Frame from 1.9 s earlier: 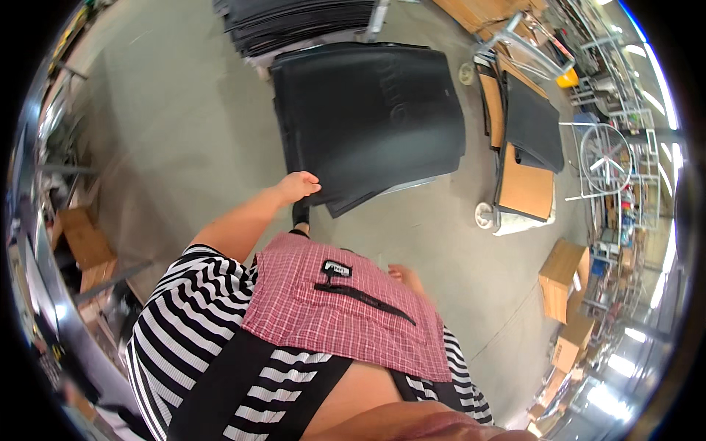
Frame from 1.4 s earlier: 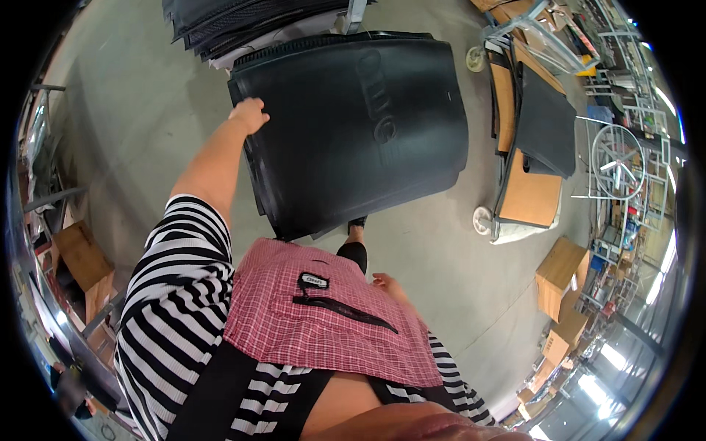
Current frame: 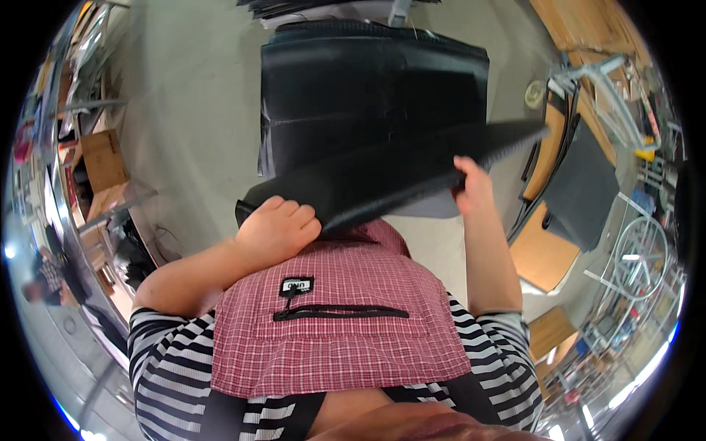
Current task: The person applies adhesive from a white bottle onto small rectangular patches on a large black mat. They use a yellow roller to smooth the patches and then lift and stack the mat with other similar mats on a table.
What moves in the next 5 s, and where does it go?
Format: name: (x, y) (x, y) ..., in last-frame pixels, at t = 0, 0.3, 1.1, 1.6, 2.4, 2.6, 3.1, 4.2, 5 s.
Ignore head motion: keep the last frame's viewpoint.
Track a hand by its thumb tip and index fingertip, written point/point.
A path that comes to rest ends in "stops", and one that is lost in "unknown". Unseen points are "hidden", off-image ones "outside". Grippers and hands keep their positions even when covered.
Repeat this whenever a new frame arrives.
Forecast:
large black mat: (381, 176) (367, 257) (241, 210) (166, 268) (95, 397) (94, 353) (136, 297) (83, 316) (125, 311)
black mats with ribbed edge: hidden hidden hidden hidden hidden hidden (167, 356) (153, 345) (153, 345)
left hand: (304, 233)/(305, 230) (279, 304)/(278, 303) (206, 338)/(199, 330) (217, 345)/(202, 345) outside (115, 345)/(101, 344) (136, 319)/(137, 319) (76, 337)/(76, 340) (162, 349)/(169, 353)
right hand: (456, 158)/(454, 154) (460, 253)/(459, 242) (351, 27)/(342, 38) (129, 150)/(130, 148) unknown

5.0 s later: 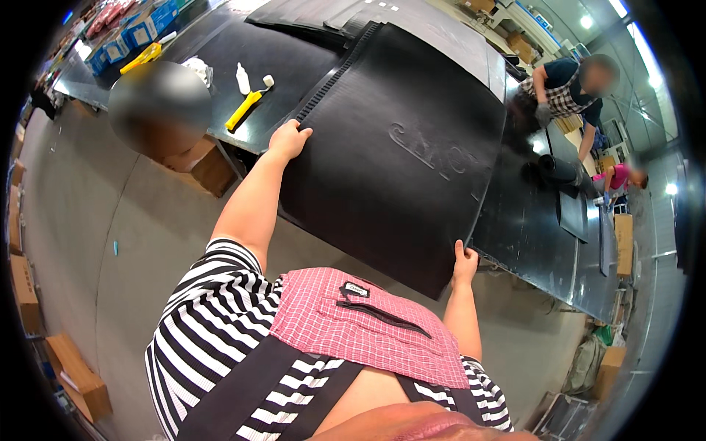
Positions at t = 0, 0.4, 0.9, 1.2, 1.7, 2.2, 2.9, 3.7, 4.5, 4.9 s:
large black mat: (395, 154) (393, 156) (422, 169) (503, 190) (447, 181) (429, 182) (427, 167) (423, 155) (437, 165) (426, 161)
left hand: (309, 131)/(297, 126) (318, 136)/(305, 131) (379, 138)/(367, 124) (566, 145)/(553, 124) (390, 165)/(379, 156) (372, 169)/(371, 142) (362, 172)/(355, 153) (352, 179)/(347, 158) (360, 170)/(352, 151) (366, 171)/(356, 150)
right hand: (458, 241)/(462, 248) (453, 235)/(465, 237) (479, 218)/(483, 216) (533, 218)/(532, 207) (448, 213)/(464, 190) (431, 197)/(447, 175) (450, 194)/(466, 178) (474, 134)/(494, 128) (438, 245)/(464, 221) (430, 230)/(448, 203)

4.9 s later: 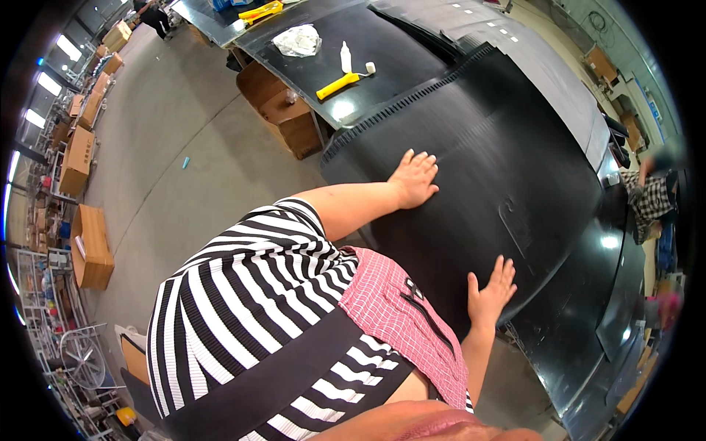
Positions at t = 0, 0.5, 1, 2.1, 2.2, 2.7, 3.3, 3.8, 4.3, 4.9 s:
large black mat: (496, 204) (503, 187) stops
white glue bottle: (345, 58) (345, 58) (351, 63) (366, 90) (368, 90) (374, 93) (375, 97) (382, 103) (392, 119) (396, 121)
left hand: (435, 189)/(434, 166) (379, 111)/(378, 110) (355, 78)/(359, 65) (314, 55)/(313, 55) (315, 55)/(313, 55) (314, 54)/(312, 52) (313, 51)/(315, 53) (318, 50)/(316, 52) (315, 61)/(311, 61) (305, 60)/(304, 63)
right hand: (470, 275)/(500, 257) (454, 255)/(477, 239) (355, 124)/(361, 119) (364, 111)/(372, 102) (366, 110)/(374, 102) (371, 112)/(380, 105) (372, 116)/(381, 109) (377, 121)/(386, 115) (378, 132)/(391, 126) (384, 138)/(392, 133)

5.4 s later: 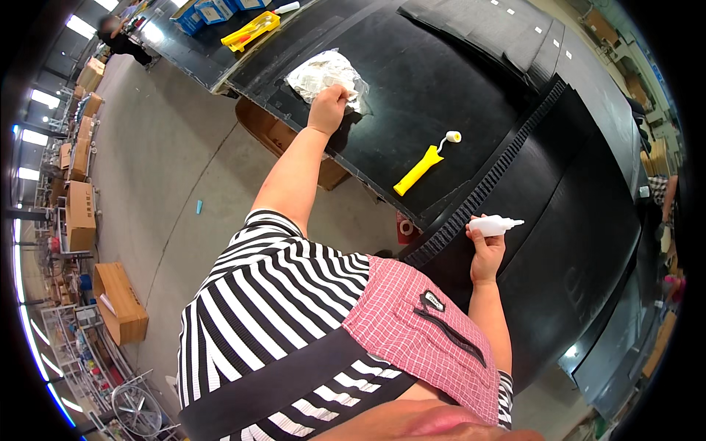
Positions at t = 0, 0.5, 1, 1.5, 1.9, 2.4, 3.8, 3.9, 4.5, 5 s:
white glue bottle: (492, 226) (493, 225) (493, 223) (521, 243) (537, 263) (520, 262) (537, 244) (541, 241) (530, 184) (539, 194)
small white label patch: hidden hidden (369, 98) (466, 208) (472, 210) (410, 136) (460, 237) (464, 238) stops
left hand: (345, 95)/(345, 95) (345, 93)/(346, 92) (367, 96)/(366, 95) (462, 213)/(465, 194) (468, 214)/(472, 194) (411, 131)/(407, 127) (461, 233)/(463, 231) stops
right hand: (475, 228)/(483, 216) (476, 227)/(484, 216) (483, 227)/(483, 216) (519, 255)/(522, 246) (544, 270)/(535, 256) (529, 268)/(523, 252) (540, 244)/(542, 240) (541, 239)/(545, 237) (522, 183)/(530, 186) (538, 187)/(532, 186)

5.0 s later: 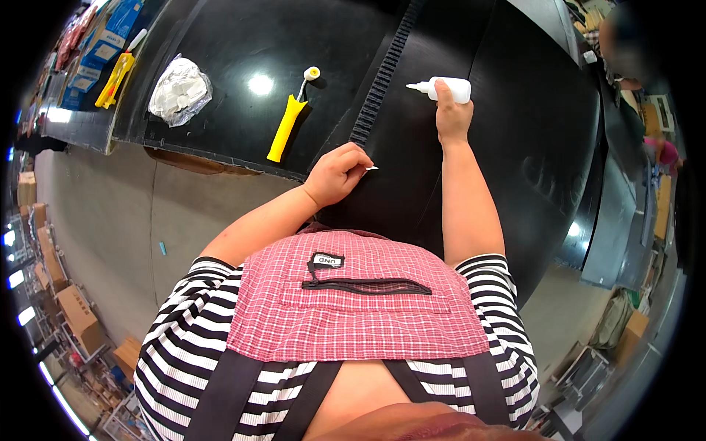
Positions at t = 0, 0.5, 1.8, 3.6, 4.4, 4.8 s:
white glue bottle: (447, 89) (447, 91) (457, 100) (448, 107) (450, 99) (446, 103)
right hand: (440, 82)/(436, 84) (440, 83)/(437, 87) (451, 92)/(447, 93) (440, 99)/(439, 99) (442, 90)/(442, 93) (438, 94)/(437, 96)

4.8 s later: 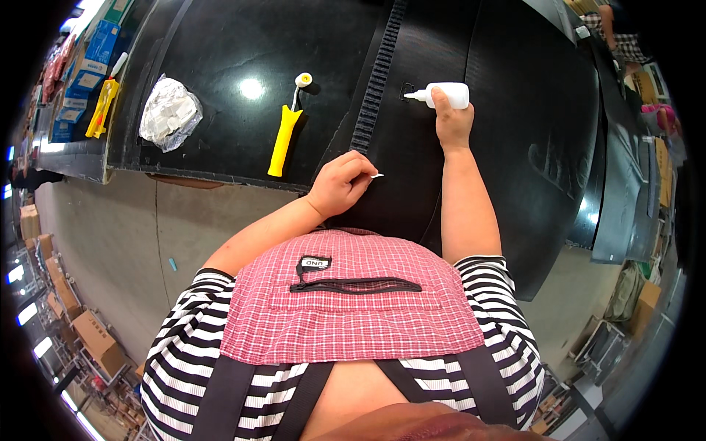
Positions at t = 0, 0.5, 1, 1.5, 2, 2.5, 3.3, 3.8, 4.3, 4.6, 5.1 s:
white glue bottle: (445, 96) (458, 99) (513, 126) (504, 113) (516, 132) (519, 139) stops
small white label patch: (376, 176) (376, 176) (372, 175) (369, 174) (367, 168) (397, 153) (406, 150) (404, 98) (405, 93) stops
left hand: (368, 176)/(372, 173) (368, 177)/(372, 173) (365, 174)/(369, 171) (363, 172)/(367, 169) (365, 162)/(364, 150) (397, 148)/(391, 135) (399, 161)/(395, 159) (385, 160)/(383, 153) (382, 124)/(398, 117) (385, 111)/(406, 102) (389, 111)/(407, 101)
right hand: (436, 87)/(434, 89) (456, 90)/(451, 90) (513, 118)/(508, 117) (514, 113)/(501, 118) (528, 141)/(513, 131) (407, 156)/(404, 151) (410, 145)/(407, 139) (411, 94)/(415, 94) (408, 88)/(414, 89) (411, 88)/(416, 88) (412, 83)/(421, 76)

